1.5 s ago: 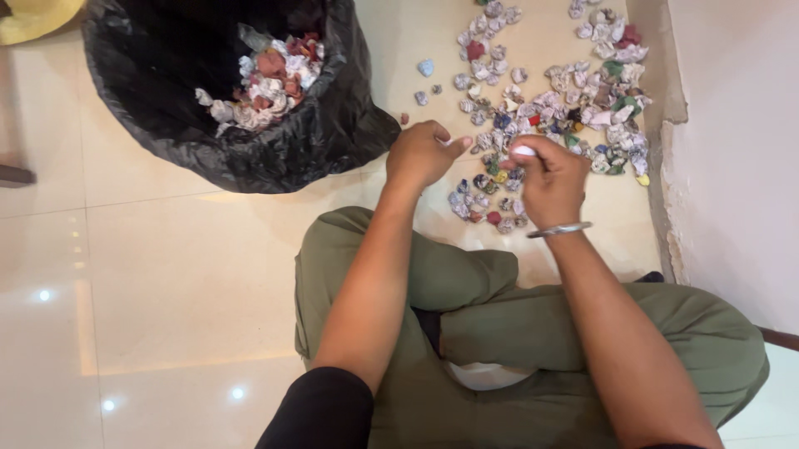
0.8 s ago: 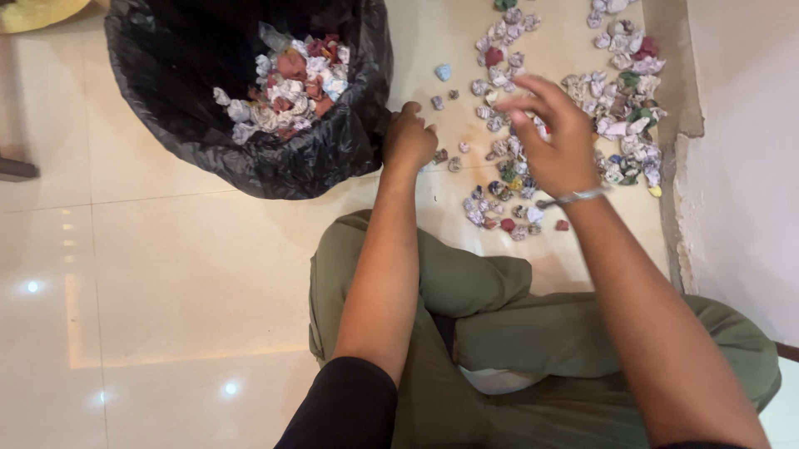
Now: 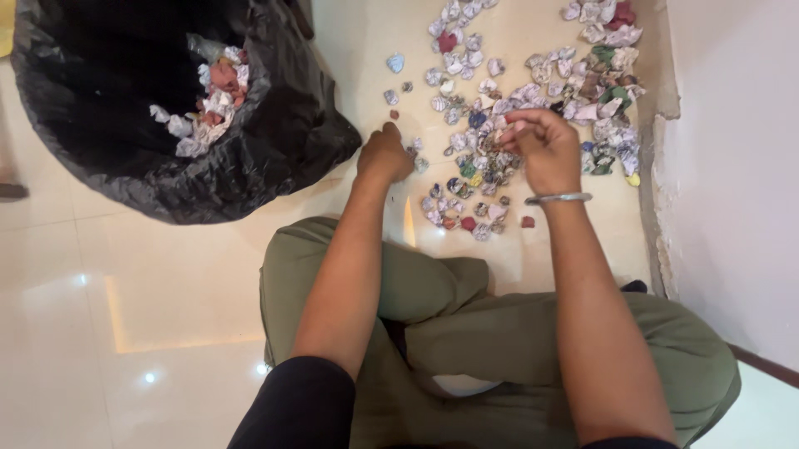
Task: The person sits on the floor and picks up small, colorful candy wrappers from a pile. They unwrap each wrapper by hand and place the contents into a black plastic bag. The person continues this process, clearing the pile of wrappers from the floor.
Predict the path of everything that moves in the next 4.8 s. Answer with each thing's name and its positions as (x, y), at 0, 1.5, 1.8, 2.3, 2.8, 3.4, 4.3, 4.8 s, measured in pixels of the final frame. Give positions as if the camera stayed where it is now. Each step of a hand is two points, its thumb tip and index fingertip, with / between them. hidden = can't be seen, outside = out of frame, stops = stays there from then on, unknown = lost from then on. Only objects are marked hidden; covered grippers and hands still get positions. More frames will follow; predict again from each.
small brown printed paper ball: hidden (484, 133) (472, 123) (481, 127) (486, 122) (485, 129) (497, 134) hidden
light blue crumpled paper: (395, 62) (395, 62) (395, 62) (395, 62) (395, 62) (395, 62) (395, 62) (417, 79)
left hand: (410, 159)/(389, 133) (476, 141)/(481, 121) (463, 125)/(464, 118) (467, 127)/(469, 123) (477, 125)/(476, 125) (469, 130)/(475, 138) (426, 133)/(436, 125) (416, 149)/(419, 132)
right hand: (518, 123)/(509, 119) (490, 137)/(493, 128) (480, 137)/(475, 114) (488, 128)/(489, 116) (484, 129)/(491, 121) (475, 125)/(479, 110) (497, 128)/(490, 122) outside

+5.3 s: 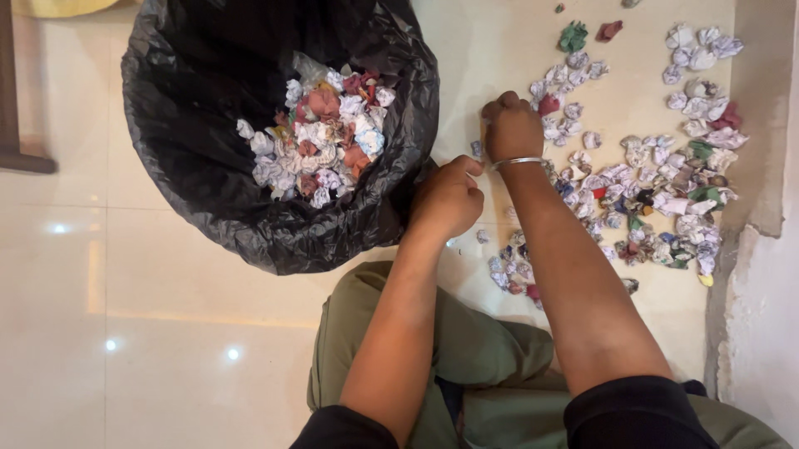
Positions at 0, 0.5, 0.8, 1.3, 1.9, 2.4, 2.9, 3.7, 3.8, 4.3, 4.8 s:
light blue crumpled paper: (557, 179) (582, 207) (612, 200) (567, 195) (565, 211) (576, 213) (562, 210) (558, 212) (558, 214) (561, 212) (595, 210)
left hand: (471, 191)/(476, 169) (527, 184)/(529, 169) (603, 229)/(609, 209) (581, 204)/(590, 184) (575, 213)/(592, 212) (587, 223)/(603, 215) (584, 225)/(577, 182) (574, 227)/(552, 142) (574, 231)/(553, 143) (575, 234)/(549, 160) (541, 239)/(557, 174)
right hand: (492, 120)/(487, 116) (596, 221)/(597, 201) (632, 216)/(630, 197) (594, 211)/(591, 197) (589, 220)/(588, 212) (591, 220)/(600, 217) (590, 226)/(593, 220) (610, 232)/(579, 213) (600, 233)/(577, 212) (586, 230)/(577, 221) (619, 211)/(606, 219)

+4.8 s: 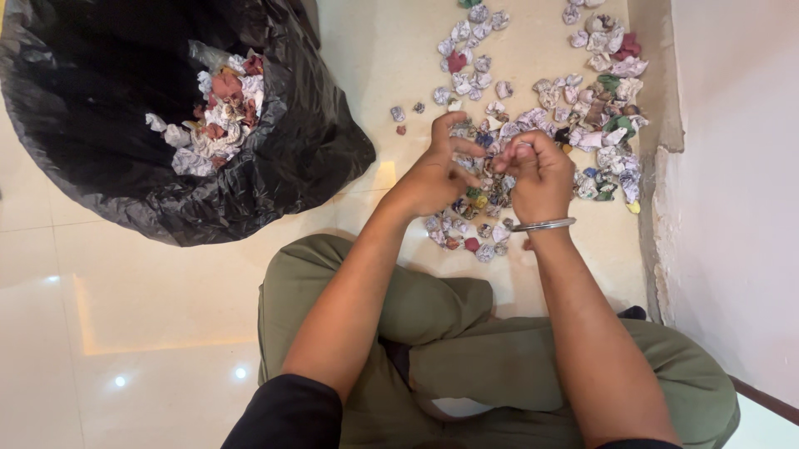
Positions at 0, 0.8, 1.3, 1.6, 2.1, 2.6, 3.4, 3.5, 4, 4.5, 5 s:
light blue crumpled paper: (521, 151) (349, 117) (206, 89) stops
large white crumpled paper: (628, 67) (628, 67) (628, 67) (628, 67) (598, 92) (560, 123) (505, 156) (503, 161) (505, 165) (496, 168) (499, 173)
left hand: (458, 184)/(461, 117) (447, 170)/(439, 130) (490, 173)/(496, 155) (540, 188)/(556, 180) (618, 92)/(626, 77) (535, 148)/(571, 114) (490, 163)/(495, 129) (494, 168)/(503, 146) (498, 172)/(506, 159) (489, 177)/(506, 156) (494, 179)/(501, 163)
right hand: (518, 141)/(508, 152) (245, 117)/(231, 48) (619, 155)/(611, 149) (625, 133)/(617, 128) (652, 120)/(646, 112) (603, 121)/(609, 103) (519, 162)/(505, 156) (519, 166)/(503, 159) (510, 168)/(499, 166) (517, 166)/(502, 161) (508, 187)/(505, 183)

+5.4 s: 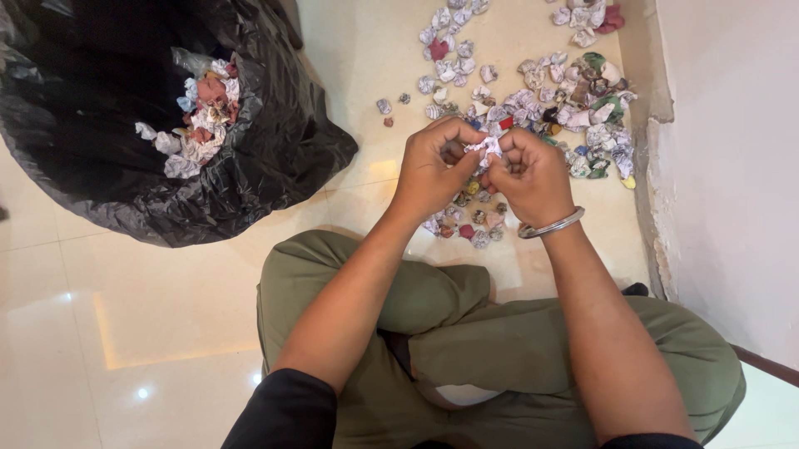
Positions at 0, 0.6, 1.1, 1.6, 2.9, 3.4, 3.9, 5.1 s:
large white crumpled paper: (487, 150) (489, 155) (490, 158) (480, 147) (487, 165) (480, 149) (504, 148) (504, 162)
left hand: (478, 152)/(477, 144) (481, 161)/(489, 139) (485, 158)/(485, 153) (470, 148)/(470, 137) (484, 172)/(499, 162) (473, 141)/(483, 121) (496, 149)/(459, 93) (515, 178)/(525, 147)
right hand: (489, 158)/(491, 159) (499, 160)/(498, 145) (492, 163)/(500, 158) (490, 158)/(480, 131) (490, 173)/(492, 153) (479, 168)/(478, 126) (491, 156)/(486, 142) (518, 155)/(500, 159)

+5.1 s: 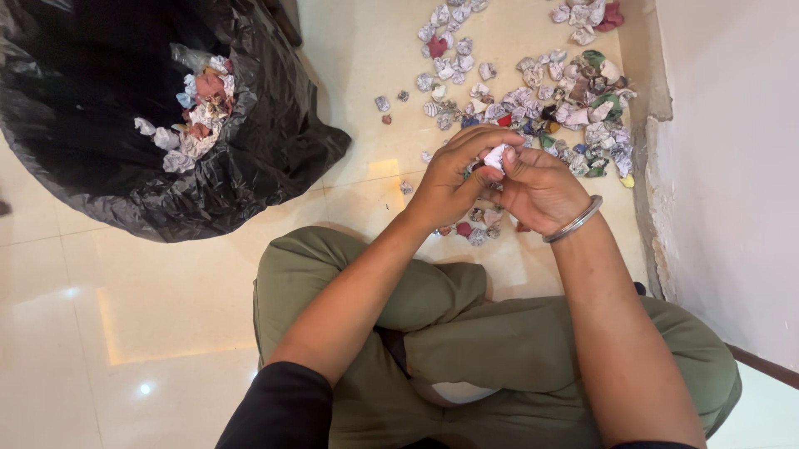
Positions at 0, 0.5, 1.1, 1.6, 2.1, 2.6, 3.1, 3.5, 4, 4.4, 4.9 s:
large white crumpled paper: (496, 157) (483, 149) (460, 131) (479, 151) (483, 152) (491, 147) (515, 166) (448, 161) hidden hidden hidden
left hand: (506, 173)/(516, 141) (491, 152)/(502, 142) (460, 120)/(479, 127) (475, 144)/(470, 83) (469, 144)/(451, 96) (474, 143)/(460, 105) (449, 153)/(418, 115) (426, 175)/(380, 140) (428, 190)/(388, 149) (441, 204)/(426, 171) (429, 213)/(421, 183)
right hand: (510, 150)/(492, 154) (494, 151)/(488, 129) (473, 157)/(476, 107) (470, 170)/(467, 123) (469, 158)/(473, 136) (480, 144)/(478, 141) (525, 147)/(505, 157) (450, 162)/(439, 147) (477, 158)/(449, 135) (561, 187)/(553, 185) (512, 196)/(513, 196)

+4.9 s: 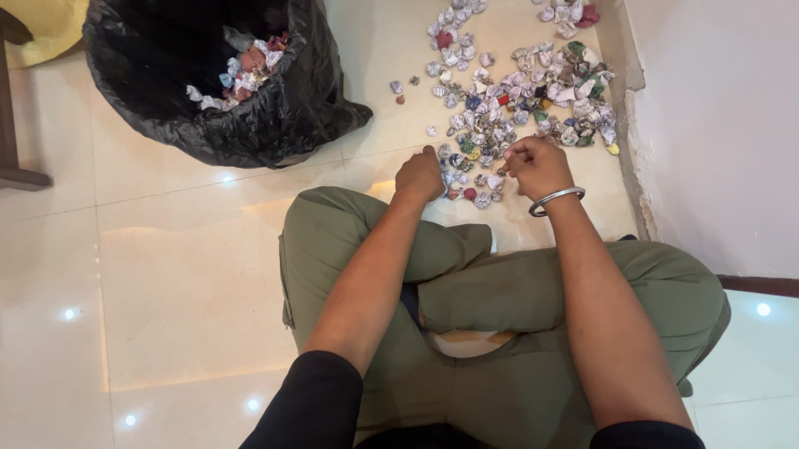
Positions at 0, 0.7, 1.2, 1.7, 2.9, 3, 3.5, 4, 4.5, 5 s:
small white crumpled paper: (496, 182) (494, 183) (494, 145) (485, 128) (491, 130) (490, 129) (490, 130) (491, 124) (494, 117) (481, 111)
left hand: (434, 181)/(427, 156) (450, 176)/(443, 157) (473, 159)/(474, 137) (479, 133)/(481, 117) (520, 218)/(525, 211) (520, 266)/(529, 256) (516, 214)/(525, 202) (467, 168)/(476, 151) (491, 137)/(497, 97) (481, 115)/(485, 109)
right hand: (506, 156)/(507, 157) (500, 189)/(493, 175) (495, 146)/(495, 147) (492, 140)/(487, 126) (496, 130)/(497, 129) (495, 131)/(496, 129) (494, 131)/(495, 129) (495, 126)/(495, 122) (498, 123)/(499, 116) (483, 130)/(486, 129)

